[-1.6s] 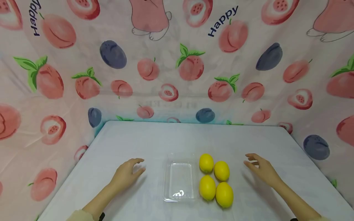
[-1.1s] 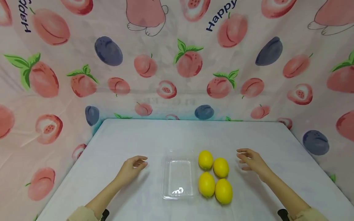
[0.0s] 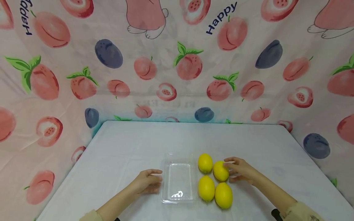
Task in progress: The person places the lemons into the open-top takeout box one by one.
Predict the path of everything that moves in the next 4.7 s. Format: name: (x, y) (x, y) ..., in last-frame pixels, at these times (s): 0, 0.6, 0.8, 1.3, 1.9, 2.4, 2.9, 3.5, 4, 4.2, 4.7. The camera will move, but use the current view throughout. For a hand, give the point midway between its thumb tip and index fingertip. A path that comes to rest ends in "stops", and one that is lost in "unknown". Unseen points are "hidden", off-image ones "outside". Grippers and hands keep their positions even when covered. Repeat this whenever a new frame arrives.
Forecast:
yellow lemon: (221, 171) (221, 171) (222, 171) (222, 170) (220, 162) (207, 159) (191, 159) (176, 165) (176, 169) stops
right hand: (224, 163) (222, 165) (223, 165) (223, 164) (221, 155) (207, 151) (190, 152) (176, 159) stops

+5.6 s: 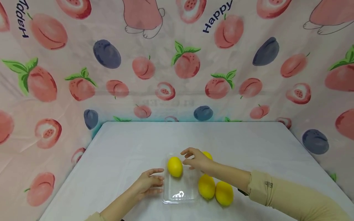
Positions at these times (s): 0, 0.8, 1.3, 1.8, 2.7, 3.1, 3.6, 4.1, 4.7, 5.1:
yellow lemon: (224, 193) (224, 193) (224, 193) (224, 193) (224, 194) (225, 193) (227, 186) (226, 176) (209, 171) (196, 171)
right hand: (183, 159) (200, 165) (217, 166) (228, 173) (222, 185) (223, 186) (226, 178) (224, 168) (206, 163) (193, 165)

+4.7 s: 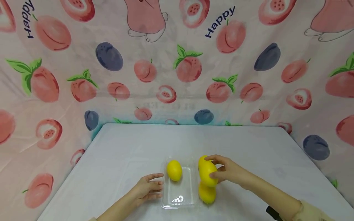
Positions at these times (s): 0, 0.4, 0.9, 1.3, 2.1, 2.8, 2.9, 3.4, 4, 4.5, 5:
yellow lemon: (209, 174) (196, 175) (181, 182) (176, 185) (173, 191) stops
right hand: (206, 167) (194, 168) (179, 175) (172, 179) (171, 186) (173, 187) (173, 187) (175, 184) (181, 175) (190, 162) (201, 153)

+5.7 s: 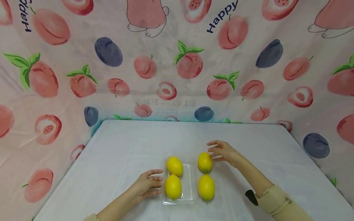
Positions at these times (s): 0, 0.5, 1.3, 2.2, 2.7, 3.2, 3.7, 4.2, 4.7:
yellow lemon: (205, 162) (205, 162) (205, 162) (208, 156) (204, 157) (197, 156) (193, 158) (188, 162) (188, 163)
right hand: (209, 147) (208, 150) (205, 156) (208, 149) (204, 149) (197, 148) (190, 152) (185, 156) (184, 159)

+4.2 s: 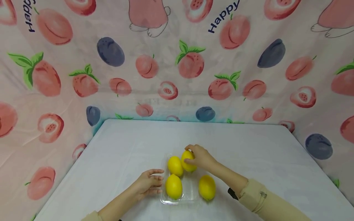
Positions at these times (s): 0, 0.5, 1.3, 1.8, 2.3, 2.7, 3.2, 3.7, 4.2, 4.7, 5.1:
yellow lemon: (207, 187) (207, 187) (207, 187) (207, 187) (207, 187) (207, 187) (207, 187) (207, 187) (207, 186) (210, 182) (207, 177)
right hand: (186, 156) (185, 159) (185, 159) (192, 158) (204, 161) (206, 169) (208, 173) (206, 178) (206, 179) (208, 173) (206, 169)

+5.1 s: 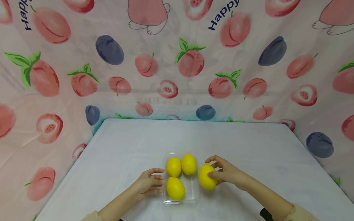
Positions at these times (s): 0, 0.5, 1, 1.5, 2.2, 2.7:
yellow lemon: (207, 177) (199, 176) (194, 180) (192, 183) (194, 186) (195, 186)
right hand: (207, 169) (197, 169) (190, 173) (189, 177) (191, 182) (199, 178)

